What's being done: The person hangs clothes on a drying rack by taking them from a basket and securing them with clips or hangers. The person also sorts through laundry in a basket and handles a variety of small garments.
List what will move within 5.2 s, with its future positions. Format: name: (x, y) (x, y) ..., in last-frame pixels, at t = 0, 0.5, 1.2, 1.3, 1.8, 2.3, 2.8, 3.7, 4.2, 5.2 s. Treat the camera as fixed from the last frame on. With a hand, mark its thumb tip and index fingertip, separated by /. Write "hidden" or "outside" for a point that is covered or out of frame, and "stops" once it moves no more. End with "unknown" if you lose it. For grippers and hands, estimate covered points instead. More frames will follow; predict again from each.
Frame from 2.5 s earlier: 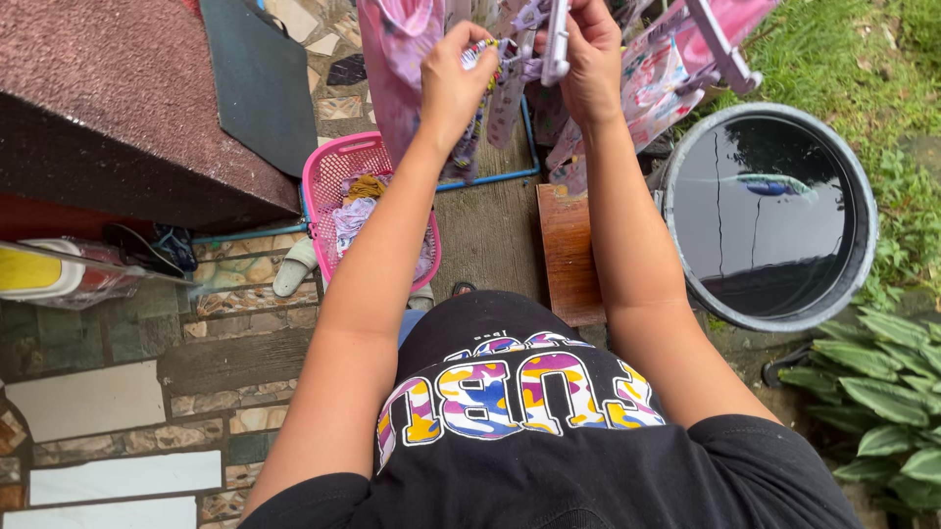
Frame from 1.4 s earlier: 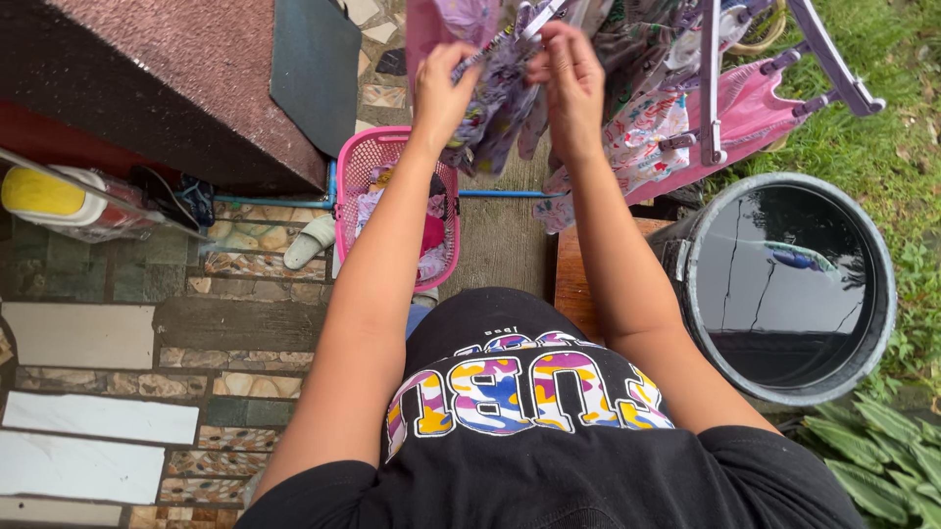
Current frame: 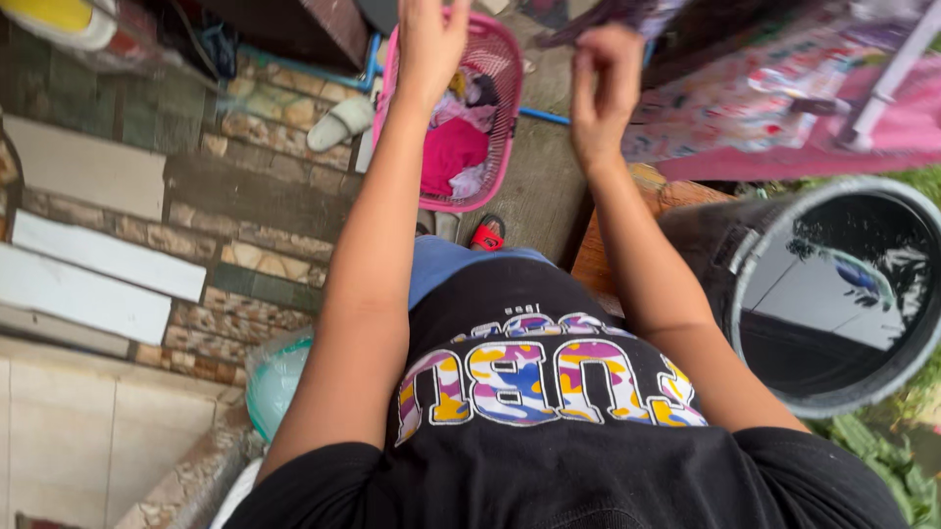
small blue garment: hidden hidden hidden hidden hidden hidden (408, 102) (408, 102) (418, 105) (370, 90)
small light pink garment: (468, 113) (468, 113) (450, 108) (448, 101) (446, 122) (434, 112) hidden hidden hidden hidden
right hand: (584, 52)/(596, 39) (485, 99)/(489, 90) (450, 106)/(459, 94) (450, 97)/(456, 87) (491, 79)/(492, 70) (447, 113)/(452, 97) (442, 89)/(453, 62) (450, 103)/(451, 79) (436, 107)/(433, 90) (460, 149)/(462, 117)

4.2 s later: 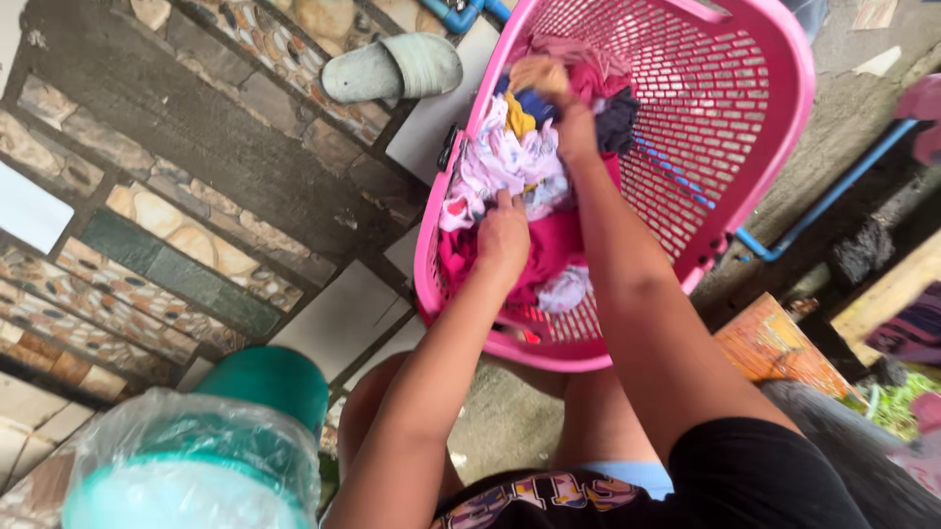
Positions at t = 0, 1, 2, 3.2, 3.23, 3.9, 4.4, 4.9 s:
magenta ruffled garment: (544, 247) (553, 238) hidden hidden hidden outside outside outside
small blue garment: (532, 106) (537, 112) (572, 146) stops
left hand: (513, 218)/(511, 204) (569, 170)/(574, 135) outside unknown
right hand: (549, 113)/(559, 85) (588, 233)/(614, 179) unknown

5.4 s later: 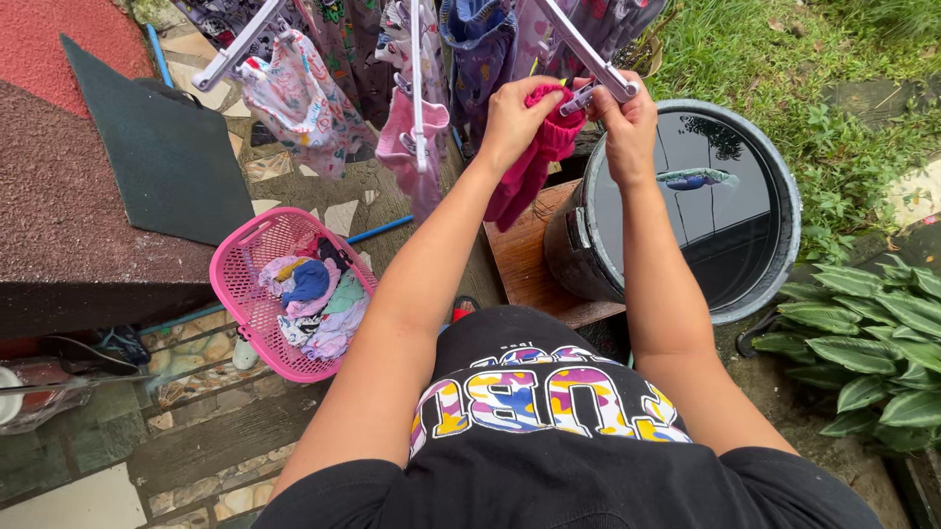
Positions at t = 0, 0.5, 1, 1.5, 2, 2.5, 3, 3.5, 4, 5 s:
pink laundry basket: (294, 294) (294, 294) (294, 294) (294, 294) (294, 294) (294, 294) (294, 294) (311, 287) (334, 277) (345, 268)
magenta ruffled garment: (537, 150) (513, 161) (494, 115) (511, 133) (520, 134) (551, 111) (551, 111) (551, 111) hidden hidden
lavender folding clip drying rack: (419, 44) (434, 36) (417, 38) (418, 45) (431, 57) (483, 93) hidden hidden hidden hidden
left hand: (559, 92)/(556, 82) (511, 115)/(506, 101) (471, 74)/(468, 67) (500, 58)/(487, 46) (517, 46)/(498, 21) (487, 176)/(491, 159) (246, 299)/(234, 284) (278, 363)/(257, 347) (320, 371)/(284, 347) (325, 371)/(300, 348)
right hand: (598, 85)/(599, 75) (541, 82)/(562, 53) (547, 24)/(538, 24) (545, 38)/(539, 35) (542, 51)/(537, 43) (483, 152)/(498, 119) (372, 237)/(377, 212) (343, 298)/(340, 282) (361, 305)/(337, 292) (379, 321)/(345, 308)

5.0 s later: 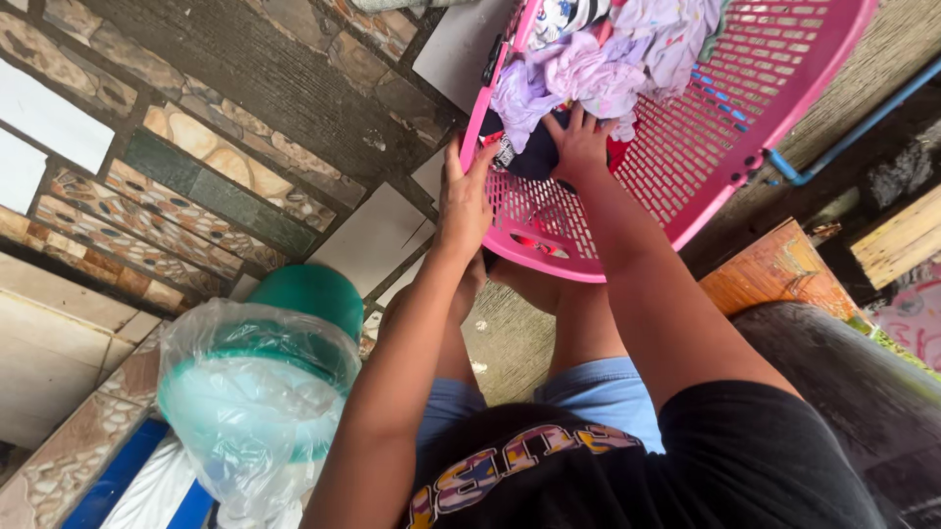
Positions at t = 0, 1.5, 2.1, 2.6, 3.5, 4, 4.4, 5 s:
pink laundry basket: (654, 110) (649, 83) (607, 69) (607, 69) (607, 69) hidden hidden hidden
small bright purple garment: hidden (675, 132) (738, 177) outside hidden hidden hidden hidden
peach printed garment: hidden (578, 135) (586, 105) hidden hidden hidden hidden hidden
left hand: (476, 199)/(494, 144) (485, 215)/(495, 180) (562, 190)/(559, 136) (841, 379)/(898, 298) unknown
right hand: (556, 178)/(546, 112) (687, 162)/(696, 116) (803, 199)/(807, 157) unknown

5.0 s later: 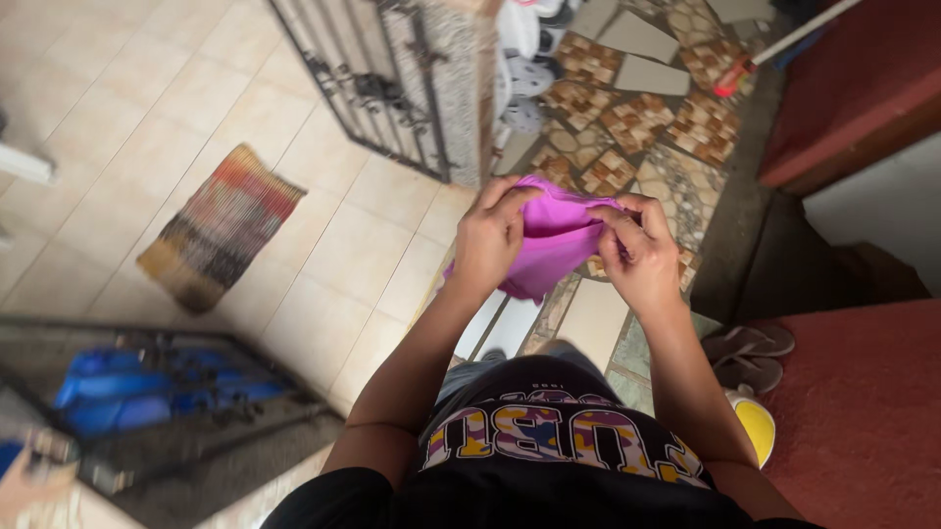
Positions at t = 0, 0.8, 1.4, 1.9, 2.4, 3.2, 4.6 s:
small bright purple garment: (547, 238) outside outside outside outside outside outside
left hand: (513, 212)/(534, 186) outside outside outside outside outside outside
right hand: (612, 227)/(597, 208) outside outside outside outside outside outside

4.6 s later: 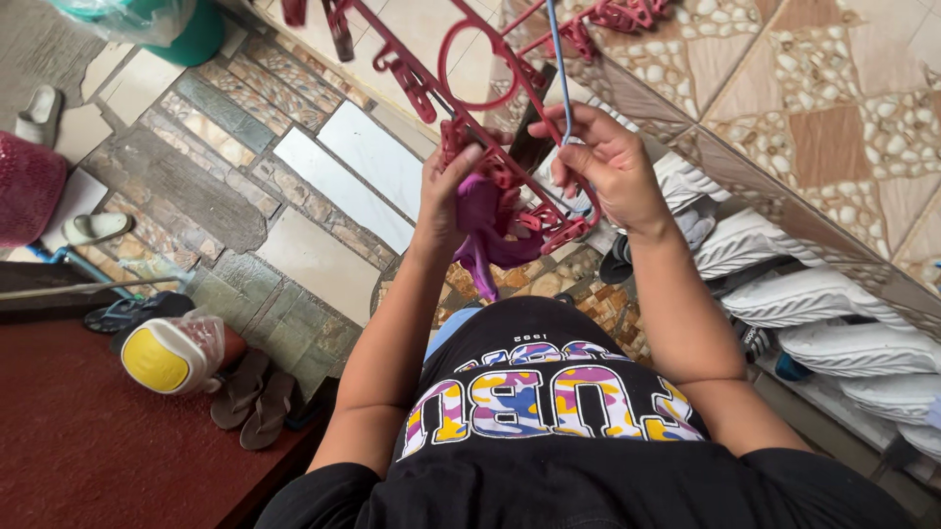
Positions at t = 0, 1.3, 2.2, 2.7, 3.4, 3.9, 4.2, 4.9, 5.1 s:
small bright purple garment: (485, 228) (456, 113) (139, 131) outside outside outside outside outside outside
pink clip hanger tangled with blue wire hanger: (470, 103) outside outside outside outside outside outside outside outside
pink clip hanger with blue peg: (603, 18) (624, 1) outside outside outside outside outside outside outside
left hand: (477, 146)/(492, 132) (419, 0)/(438, 19) (5, 74)/(33, 77) outside outside outside outside outside outside
right hand: (562, 147)/(548, 113) outside outside outside outside outside outside outside outside

